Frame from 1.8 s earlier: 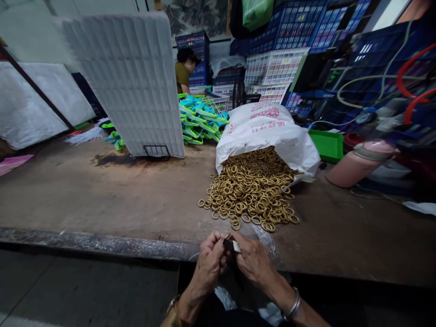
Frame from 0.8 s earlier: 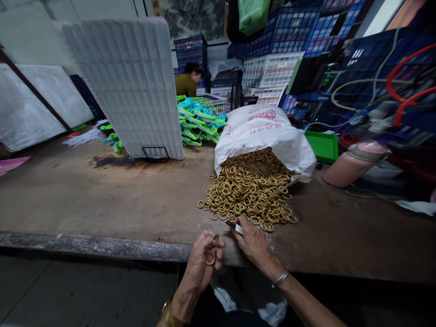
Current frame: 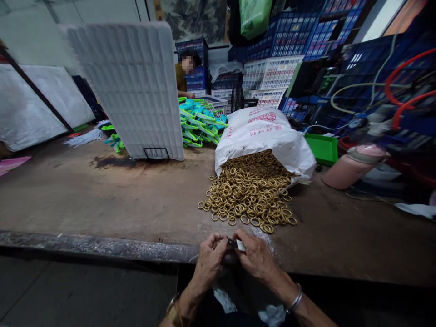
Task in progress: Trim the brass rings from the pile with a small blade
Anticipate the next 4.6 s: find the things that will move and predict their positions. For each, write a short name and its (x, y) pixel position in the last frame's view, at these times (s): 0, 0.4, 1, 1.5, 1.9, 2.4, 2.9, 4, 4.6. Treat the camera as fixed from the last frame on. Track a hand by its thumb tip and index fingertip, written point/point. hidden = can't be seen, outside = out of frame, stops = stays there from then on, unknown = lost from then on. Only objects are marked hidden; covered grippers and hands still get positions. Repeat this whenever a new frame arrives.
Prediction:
small blade with white handle: (238, 244) (242, 239) (238, 235) (231, 245) (230, 245) (233, 241) (241, 229) (245, 218) (242, 228)
brass ring: (230, 243) (229, 243) (226, 243) (221, 241) (222, 238) (221, 239) (222, 247) hidden hidden
left hand: (229, 238)/(227, 241) (228, 241)/(227, 251) (227, 240)/(226, 254) (224, 238)/(222, 249) (222, 241)/(220, 252) (221, 240)/(219, 250) (221, 246)/(221, 253) (230, 228)/(227, 226) (234, 234)/(236, 240)
right hand: (239, 247)/(234, 244) (232, 236)/(233, 244) (229, 237)/(230, 245) (238, 252)/(227, 247) (238, 254)/(226, 247) (245, 249)/(232, 242) (248, 236)/(242, 231) (234, 216)/(234, 220) (232, 226)/(237, 235)

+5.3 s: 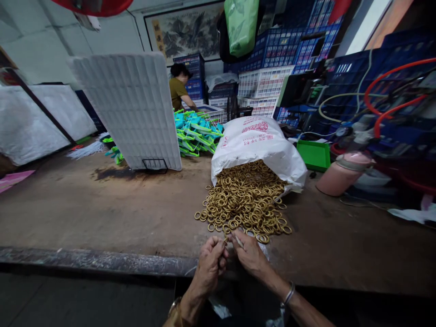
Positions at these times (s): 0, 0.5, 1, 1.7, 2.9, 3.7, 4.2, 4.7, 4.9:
small blade with white handle: (238, 241) (229, 246) (232, 232) (225, 232) (236, 228) (236, 229) (229, 241) (234, 236) (230, 238)
brass ring: hidden hidden hidden hidden (226, 229) (221, 238) (218, 238) (209, 241) (200, 240)
handful of brass rings: hidden hidden (213, 262) (208, 258) hidden (213, 260) (210, 262) (200, 259) (196, 258)
left hand: (223, 240)/(222, 248) (223, 240)/(222, 247) (217, 243)/(219, 250) (211, 240)/(212, 248) (227, 233)/(229, 236) (218, 236)/(217, 243) (213, 237)/(214, 243) (207, 240)/(207, 246) (198, 235)/(199, 241)
right hand: (234, 241)/(231, 245) (238, 253)/(228, 246) (241, 239)/(234, 232) (233, 235)/(230, 230) (228, 226)/(232, 235) (223, 228)/(231, 243) (229, 244)/(221, 242) (242, 243)/(234, 239) (235, 241)/(230, 239)

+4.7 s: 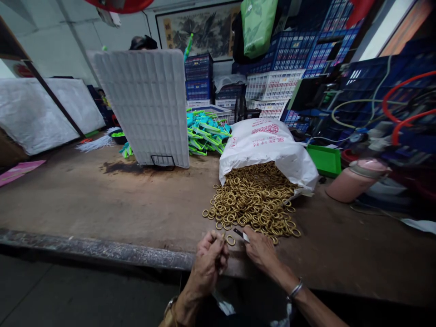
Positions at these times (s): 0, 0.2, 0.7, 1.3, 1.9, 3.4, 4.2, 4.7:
small blade with white handle: (243, 235) (238, 236) (227, 237) (241, 230) (238, 235) (269, 233) (260, 240) (258, 240)
brass ring: (222, 237) (211, 236) hidden hidden hidden hidden hidden hidden
brass ring: (230, 241) (230, 241) (229, 241) (227, 241) (228, 243) (230, 259) hidden hidden
handful of brass rings: (212, 254) (208, 253) (207, 248) hidden hidden (222, 273) hidden hidden
left hand: (220, 236)/(219, 242) (210, 231)/(210, 237) (209, 232)/(210, 235) (232, 242)/(233, 239) (231, 242)/(230, 250) (229, 252)/(226, 263) (241, 296)/(240, 305) unknown
right hand: (251, 243)/(242, 238) (243, 240)/(238, 237) (235, 241)/(230, 236) (231, 242)/(233, 242) (230, 238)/(232, 247) (267, 234)/(266, 233) (266, 243)/(263, 238) (269, 248)/(263, 241)

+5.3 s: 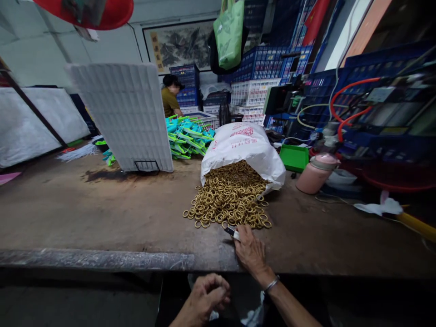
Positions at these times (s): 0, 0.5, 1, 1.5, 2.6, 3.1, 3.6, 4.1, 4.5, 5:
small blade with white handle: (233, 233) (239, 236) (247, 241) (240, 243) (236, 242) (225, 256) (224, 230) (227, 233) (232, 237) (229, 238)
brass ring: hidden (233, 237) (236, 241) (230, 247) (223, 248) (219, 250) (215, 254) (206, 261) hidden hidden
brass ring: hidden (226, 225) (226, 225) (226, 225) (226, 225) (226, 225) (226, 225) (223, 234) (218, 245) (217, 248)
left hand: (227, 286)/(228, 291) (231, 239)/(224, 233) (236, 240)/(234, 245) (229, 247)/(230, 241) (222, 248)/(223, 259) (221, 250)/(220, 261) (213, 248)/(214, 255) (211, 241)/(212, 243) (217, 244)/(216, 253) (215, 244)/(217, 254)
right hand: (239, 237)/(237, 233) (240, 237)/(236, 234) (238, 240)/(240, 245) (231, 242)/(231, 248) (226, 244)/(227, 256) (235, 264)/(225, 258) (232, 234)/(227, 228) (226, 235)/(225, 238) (220, 241)/(223, 249) (218, 241)/(222, 248)

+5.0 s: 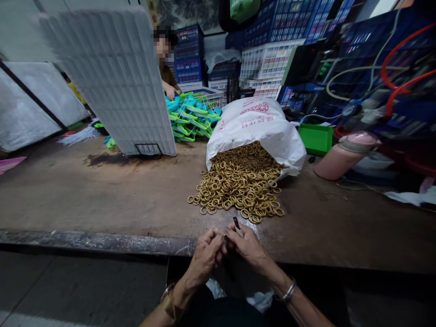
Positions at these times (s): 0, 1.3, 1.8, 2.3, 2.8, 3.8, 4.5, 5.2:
small blade with white handle: (238, 227) (247, 205) (251, 207) (236, 219) (232, 222) (224, 234) (283, 210) (246, 234)
brass ring: hidden (245, 213) (243, 215) (226, 224) (219, 232) (216, 231) (226, 244) hidden
left hand: (223, 234)/(224, 243) (219, 237)/(220, 238) (219, 237)/(219, 243) (219, 226)/(219, 220) (217, 233)/(221, 235) (219, 228)/(217, 237) (227, 239)/(229, 241) (224, 235)/(225, 235)
right hand: (226, 231)/(230, 237) (252, 208)/(251, 200) (251, 209)/(248, 205) (229, 221)/(229, 224) (222, 227)/(222, 233) (230, 241)/(221, 238) (283, 213)/(284, 210) (240, 231)/(242, 233)

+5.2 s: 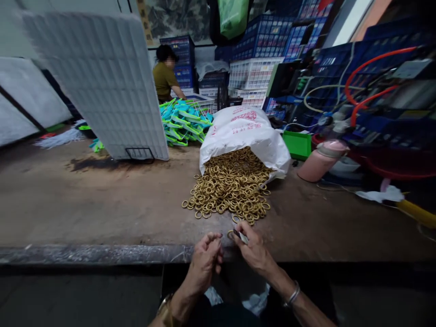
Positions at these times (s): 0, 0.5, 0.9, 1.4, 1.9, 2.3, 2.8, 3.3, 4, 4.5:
small blade with white handle: (240, 236) (225, 238) (229, 233) (221, 245) (246, 226) (236, 232) (226, 240) (226, 237) (221, 244) (242, 220)
brass ring: (231, 235) (215, 242) (216, 243) (214, 244) (214, 246) hidden hidden hidden hidden hidden
brass ring: hidden hidden hidden (236, 219) (236, 219) (233, 235) (213, 241) (215, 241) (213, 241) (214, 246)
left hand: (220, 238)/(220, 238) (215, 241)/(216, 251) (214, 241)/(213, 251) (214, 242)/(212, 252) (213, 239)/(215, 243) (211, 237)/(213, 244) (212, 240)/(213, 249) (213, 241)/(215, 254) (215, 243)/(213, 254) (211, 239)/(216, 251)
right hand: (234, 233)/(237, 235) (216, 236)/(221, 245) (221, 236)/(222, 245) (233, 252)/(222, 245) (248, 228)/(250, 226) (239, 233)/(234, 231) (215, 236)/(219, 246) (215, 234)/(220, 244) (231, 251)/(222, 246) (246, 222)/(243, 213)

